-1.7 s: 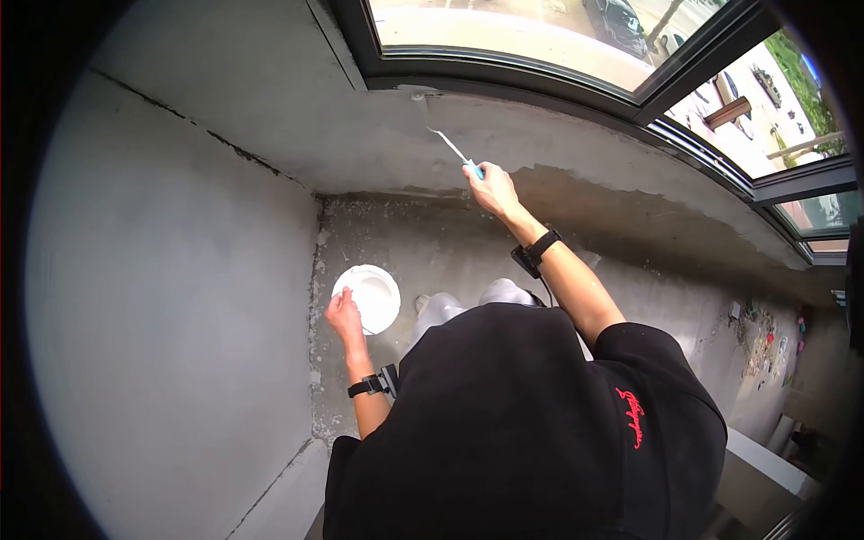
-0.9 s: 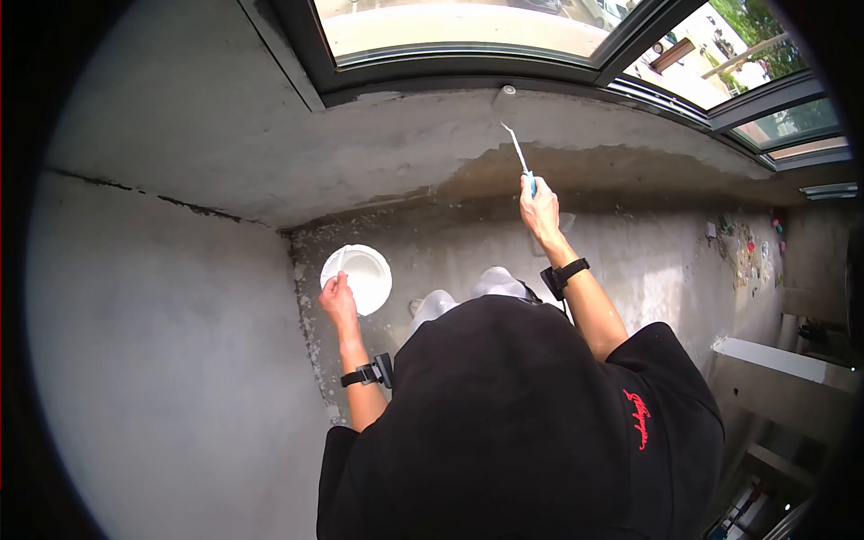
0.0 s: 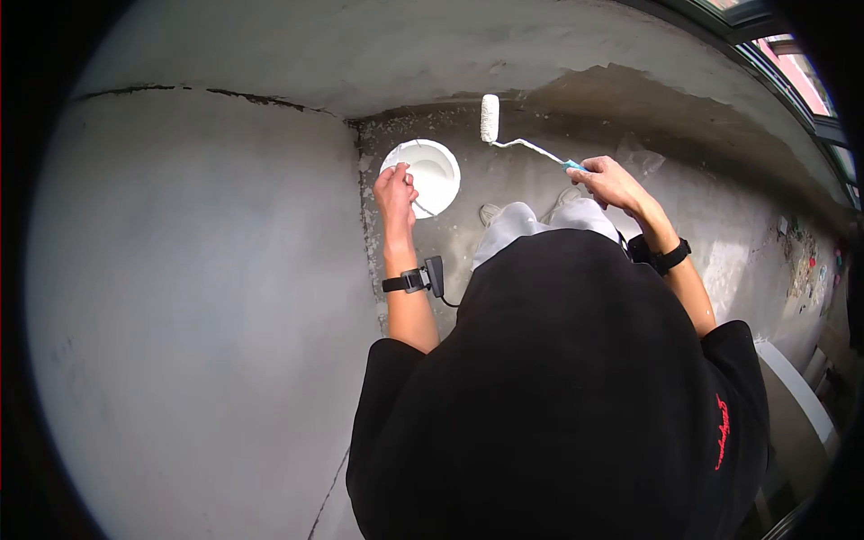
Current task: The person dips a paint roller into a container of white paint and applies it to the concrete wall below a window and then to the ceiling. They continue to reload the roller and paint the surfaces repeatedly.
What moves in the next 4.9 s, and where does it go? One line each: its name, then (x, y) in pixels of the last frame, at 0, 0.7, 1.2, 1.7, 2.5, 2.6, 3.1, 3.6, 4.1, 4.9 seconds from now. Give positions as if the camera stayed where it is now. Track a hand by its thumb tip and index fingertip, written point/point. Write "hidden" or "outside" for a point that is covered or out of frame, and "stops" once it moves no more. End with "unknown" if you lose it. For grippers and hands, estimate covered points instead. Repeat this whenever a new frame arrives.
small paint roller with blue handle: (528, 144) (495, 185) (500, 181) (506, 183) (528, 197) (529, 195) (522, 192) (532, 204) stops
small white paint pail: (421, 178) (445, 172) (452, 169) (459, 167) (483, 182) (484, 178) (478, 176) (471, 186) (479, 183) (480, 183)
left hand: (403, 164)/(408, 170) (425, 157)/(437, 158) unknown
right hand: (571, 171)/(580, 185) (524, 194)/(537, 182) (537, 193)/(549, 183) (535, 198)/(547, 194) (557, 213)/(570, 210) (557, 214)/(568, 207) (542, 207)/(559, 206) (572, 226)/(587, 225) (563, 226)/(580, 226) (561, 224)/(577, 222)

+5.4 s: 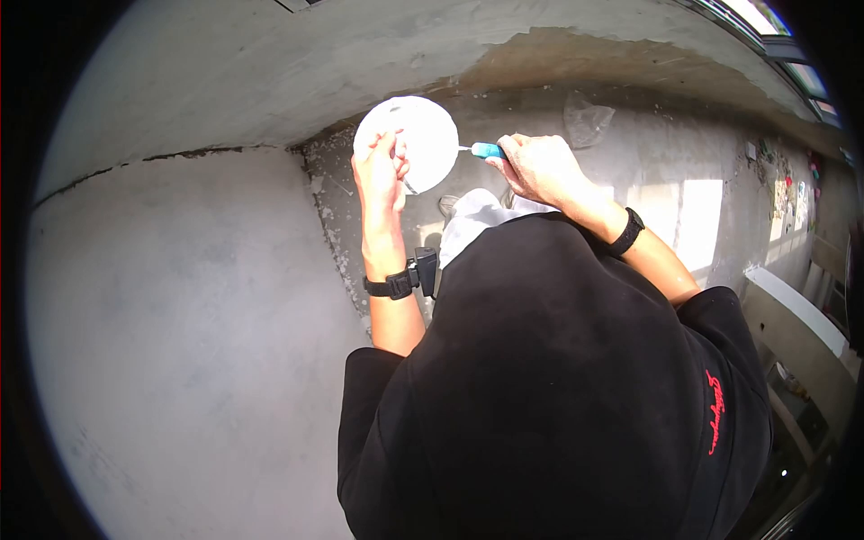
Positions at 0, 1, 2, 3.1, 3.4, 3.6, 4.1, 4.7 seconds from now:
small paint roller with blue handle: (464, 148) (462, 157) (469, 141) (524, 52) (517, 42) (504, 43) (466, 51) (394, 65)
small white paint pail: (406, 144) (404, 146) (402, 149) (398, 162) (399, 167) (404, 162) (412, 152) (351, 191)
left hand: (390, 131)/(400, 130) (388, 130)/(400, 128) (386, 132)/(397, 130) (376, 145)/(387, 151) (376, 153)/(386, 159) (379, 154)/(388, 159) (379, 157)/(390, 161) (335, 201)/(341, 208)
right hand: (495, 162)/(516, 157) (493, 164)/(511, 152) (510, 149)/(527, 141) (561, 76)/(576, 75) (547, 59)/(556, 60) (533, 63)/(541, 60) (491, 67)/(499, 66) (419, 77)/(429, 74)

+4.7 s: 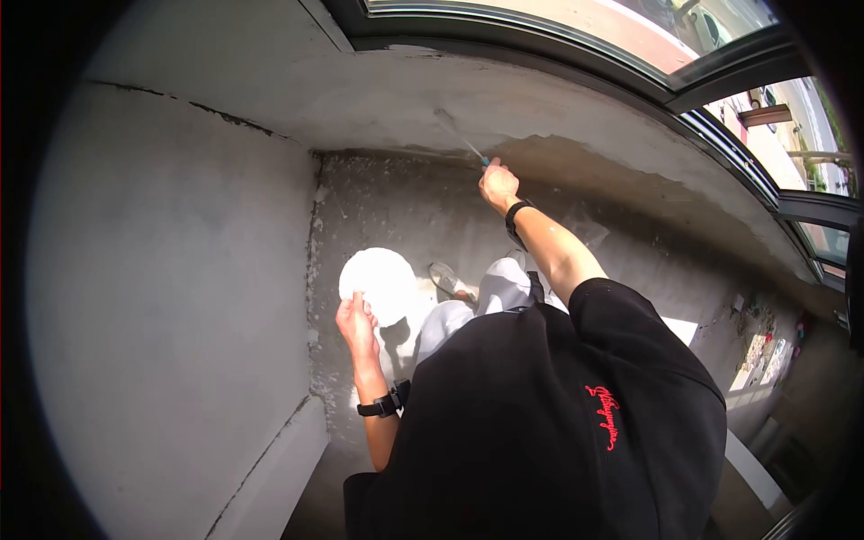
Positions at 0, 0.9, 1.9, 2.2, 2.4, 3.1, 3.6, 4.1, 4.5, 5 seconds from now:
small paint roller with blue handle: (466, 142) (578, 176) (595, 194) (570, 181) (570, 179) (595, 189) (567, 185) (582, 175) (559, 172) (545, 164)
small white paint pail: (377, 286) (415, 262) (512, 272) (481, 274) (443, 259) (456, 267) (432, 269) (441, 271) (430, 268) (416, 275)
left hand: (357, 290)/(361, 301) (398, 260)/(399, 270) (489, 258)/(491, 267) (454, 256)/(455, 265) (421, 243)/(423, 253) (431, 251)/(432, 263) (419, 252)/(419, 268) (421, 253)/(421, 268) (407, 258)/(409, 273) (397, 260)/(400, 274)
right hand: (485, 169)/(494, 169) (582, 211)/(589, 217) (602, 223)/(594, 236) (575, 206)/(566, 220) (572, 199)/(562, 216) (595, 207)/(584, 224) (570, 207)/(562, 228) (578, 204)/(567, 225) (558, 190)/(550, 211) (546, 189)/(537, 210)

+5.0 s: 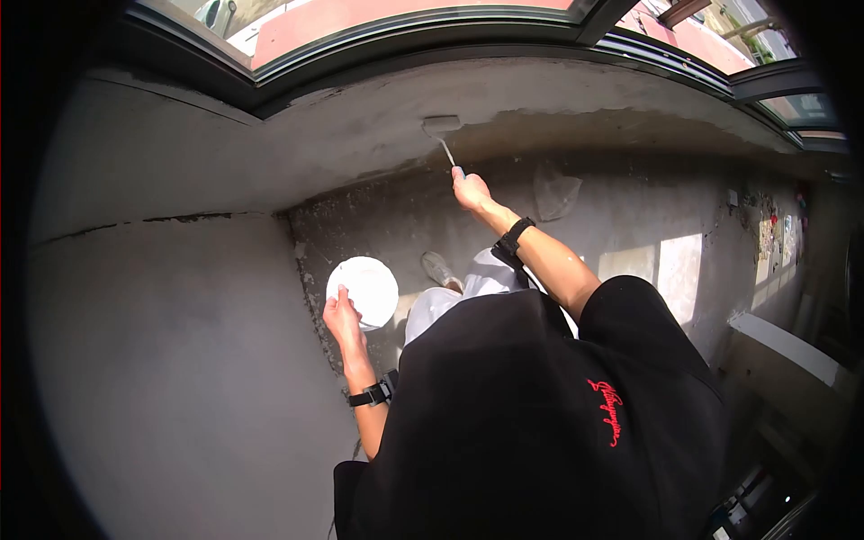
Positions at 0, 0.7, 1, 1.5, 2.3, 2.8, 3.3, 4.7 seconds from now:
small paint roller with blue handle: (445, 147) (410, 157) (346, 167) (395, 156) (397, 155) (400, 158) (429, 144) (448, 150)
right hand: (455, 169)/(459, 192) (416, 171)/(424, 193) (361, 181)/(370, 203) (407, 165)/(407, 185) (407, 168)/(409, 190) (404, 163)/(404, 177) (440, 156)/(439, 176) (455, 156)/(457, 173)

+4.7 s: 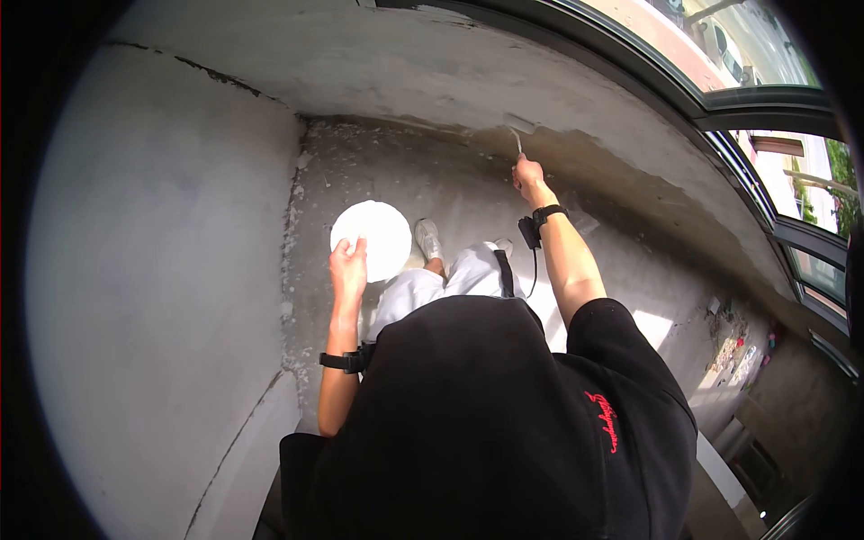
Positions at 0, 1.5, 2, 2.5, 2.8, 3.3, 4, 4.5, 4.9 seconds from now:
small paint roller with blue handle: (518, 142) (443, 132) (475, 119) (514, 133) (460, 115) (533, 135) (619, 266) (600, 362) (589, 395)
small white paint pail: (371, 240) (357, 237) (348, 249) (355, 241) (343, 248) (354, 237) (391, 209) (453, 225) hidden
left hand: (360, 238)/(358, 250) (351, 229)/(353, 244) (348, 232)/(350, 249) (350, 232)/(351, 247) (349, 243)/(351, 249) (356, 232)/(353, 243) (384, 193)/(376, 208) (497, 176)/(491, 185) (638, 273)/(628, 274)
right hand: (520, 151)/(514, 168) (469, 157)/(486, 161) (488, 145)/(500, 141) (522, 168)/(534, 169) (477, 147)/(487, 141) (548, 170)/(559, 174) (603, 288)/(603, 297) (577, 367)/(573, 375) (572, 401)/(565, 401)

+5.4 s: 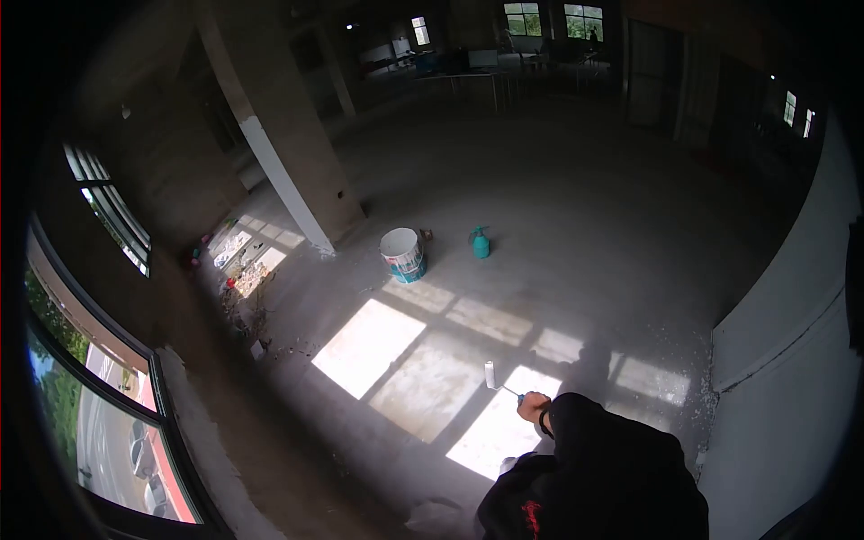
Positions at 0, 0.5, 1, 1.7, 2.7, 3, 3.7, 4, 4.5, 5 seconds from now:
small paint roller with blue handle: (504, 387) (490, 396) (476, 382) (354, 348) (224, 424) (209, 419) (223, 431) (231, 442) (208, 408) (233, 441)
small white paint pail: hidden hidden hidden hidden outside outside (397, 534) (351, 534) (367, 528) (366, 526)
left hand: (377, 514)/(386, 515) (347, 503)/(356, 504) (338, 491)/(347, 492) (318, 436)/(326, 437) outside outside/(400, 539) outside outside outside (376, 534)/(380, 531)
right hand: (519, 404)/(526, 408) (507, 417)/(514, 414) (491, 398)/(498, 399) (369, 355)/(384, 358) (228, 426)/(236, 432) (214, 419)/(222, 425) (231, 429)/(241, 430) (240, 438)/(249, 439) (217, 409)/(225, 410) (243, 437)/(251, 436)

